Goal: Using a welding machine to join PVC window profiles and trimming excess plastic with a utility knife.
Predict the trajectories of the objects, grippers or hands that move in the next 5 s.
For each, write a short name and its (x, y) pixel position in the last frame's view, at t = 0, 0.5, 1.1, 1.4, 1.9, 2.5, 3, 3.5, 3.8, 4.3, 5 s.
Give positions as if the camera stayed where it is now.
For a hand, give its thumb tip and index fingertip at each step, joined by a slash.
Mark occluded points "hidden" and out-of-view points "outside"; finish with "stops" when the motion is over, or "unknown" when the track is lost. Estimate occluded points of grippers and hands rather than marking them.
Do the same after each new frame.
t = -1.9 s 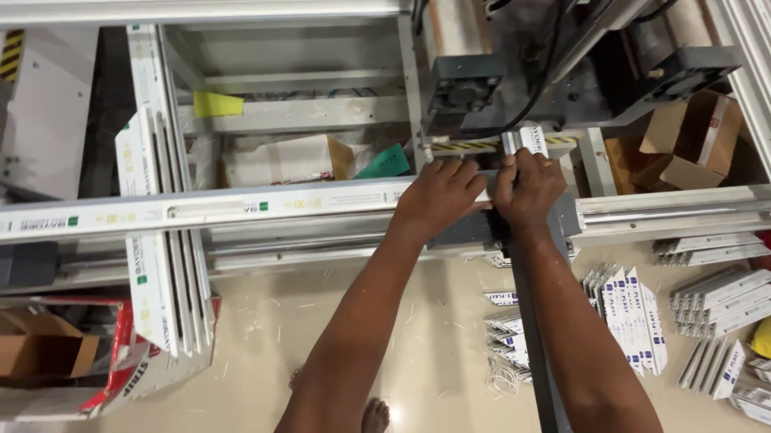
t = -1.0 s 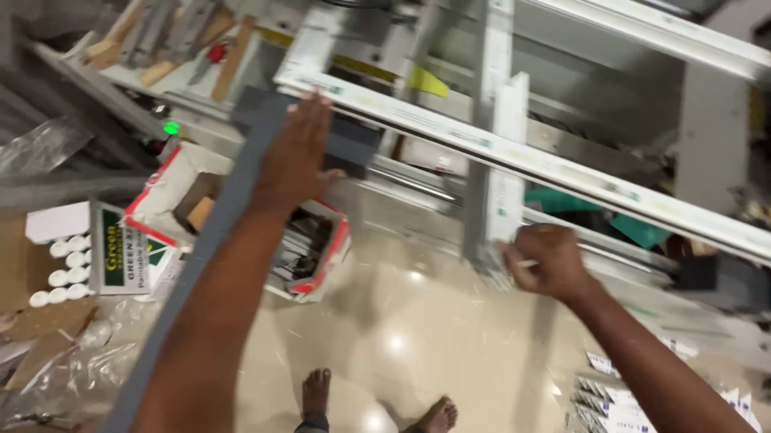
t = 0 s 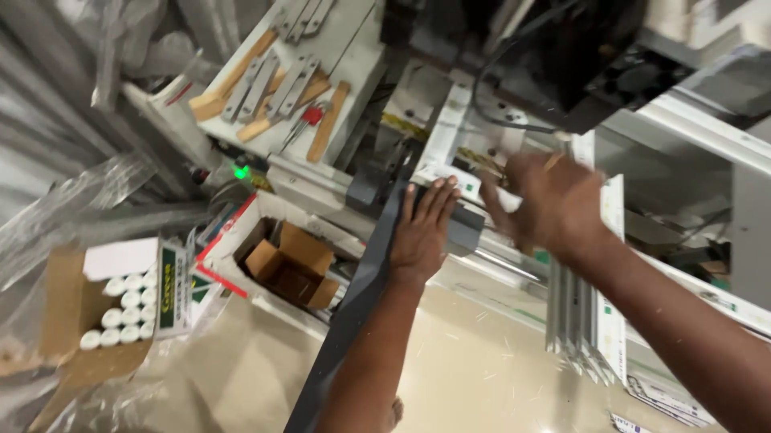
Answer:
left hand: (442, 239)/(454, 185) (463, 255)/(454, 183) (456, 252)/(454, 178) (452, 255)/(457, 180) (450, 252)/(454, 179) (453, 248)/(455, 180) (453, 246)/(457, 179) (455, 244)/(459, 177) (449, 245)/(455, 178) (446, 244)/(456, 179) (443, 241)/(455, 181)
right hand: (489, 182)/(507, 167) (642, 9)/outside (464, 237)/(468, 233) (471, 253)/(476, 250) (508, 216)/(508, 212) (711, 43)/outside (603, 181)/(610, 128) (577, 297)/(605, 231) (567, 296)/(593, 232) (565, 294)/(590, 234) (578, 283)/(593, 234)

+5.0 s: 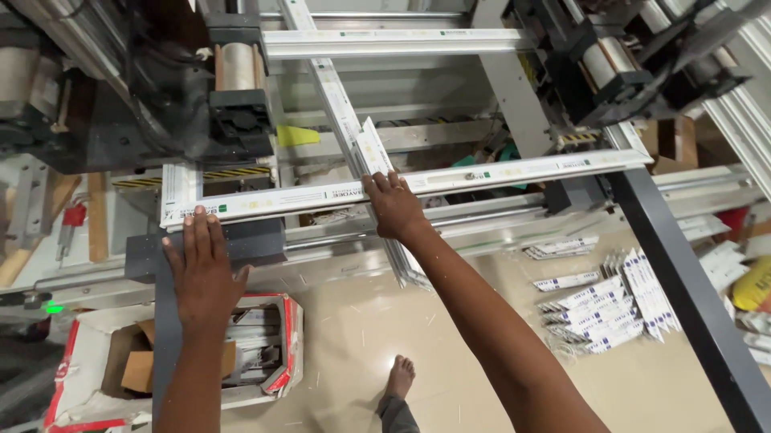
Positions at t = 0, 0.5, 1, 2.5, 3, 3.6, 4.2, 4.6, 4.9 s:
left hand: (248, 269)/(209, 218) (241, 270)/(205, 223) (238, 274)/(201, 228) (427, 221)/(419, 203) (482, 207)/(461, 197) (480, 207)/(462, 198) (475, 210)/(460, 195) (477, 215)/(460, 192) (481, 216)/(460, 194)
right hand: (385, 219)/(366, 175) (384, 210)/(365, 192) (388, 215)/(384, 195) (529, 200)/(521, 181) (528, 200)/(519, 181) stops

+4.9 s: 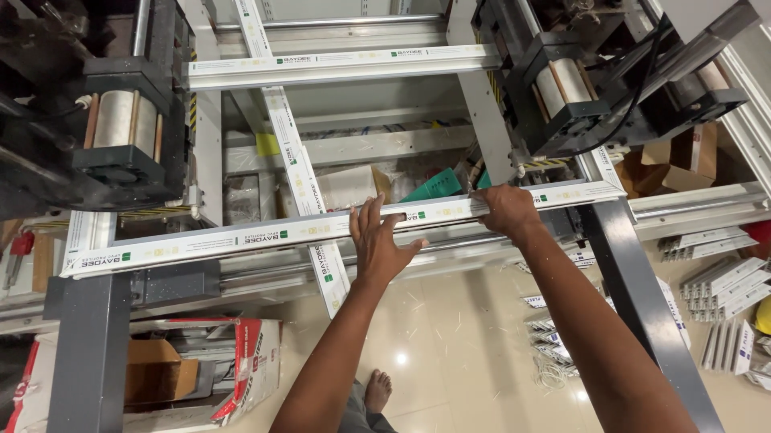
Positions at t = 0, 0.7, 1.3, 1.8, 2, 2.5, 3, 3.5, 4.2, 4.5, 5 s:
left hand: (426, 244)/(404, 219) (407, 219)/(404, 224) (414, 216)/(393, 208) (380, 202)/(378, 196) (349, 215)/(334, 203) (352, 221)/(313, 181) (353, 206)/(307, 180) (358, 222)/(309, 181) (361, 224)/(304, 177) stops

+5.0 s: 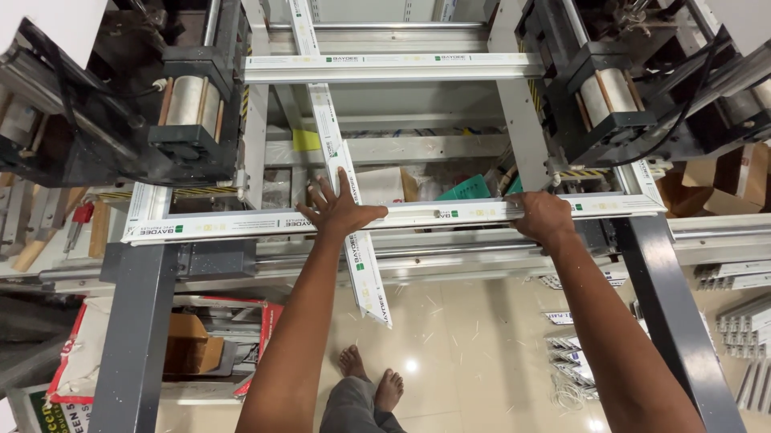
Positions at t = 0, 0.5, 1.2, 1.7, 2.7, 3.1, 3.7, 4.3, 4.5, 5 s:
left hand: (386, 217)/(339, 169) (394, 214)/(341, 172) (394, 217)/(343, 173) (398, 212)/(345, 176) (398, 213)/(345, 178) (398, 218)/(349, 177) (397, 227)/(350, 181) (397, 225)/(354, 177) (396, 227)/(355, 177) (392, 230)/(356, 172)

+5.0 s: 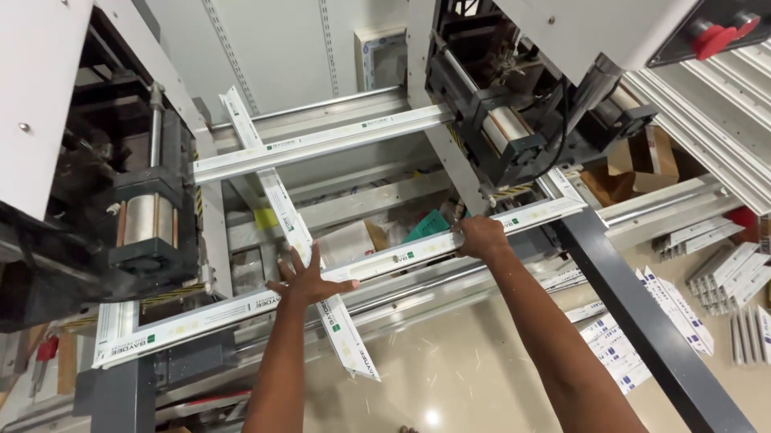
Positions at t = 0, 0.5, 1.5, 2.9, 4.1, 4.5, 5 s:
right hand: (458, 257)/(454, 231) (456, 260)/(459, 234) (449, 272)/(446, 227) (441, 278)/(439, 223) (437, 280)/(440, 225) (436, 278)/(439, 226) (438, 271)/(440, 224)

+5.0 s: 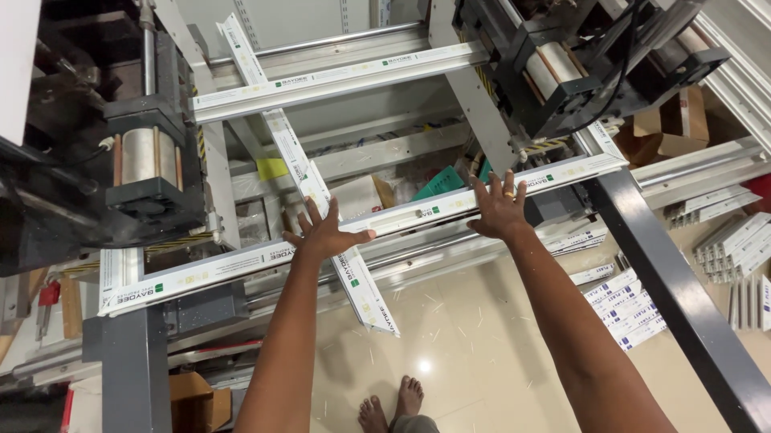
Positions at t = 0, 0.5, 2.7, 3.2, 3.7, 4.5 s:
right hand: (469, 227)/(475, 177) (471, 229)/(480, 173) outside outside outside (722, 254)/(706, 243)

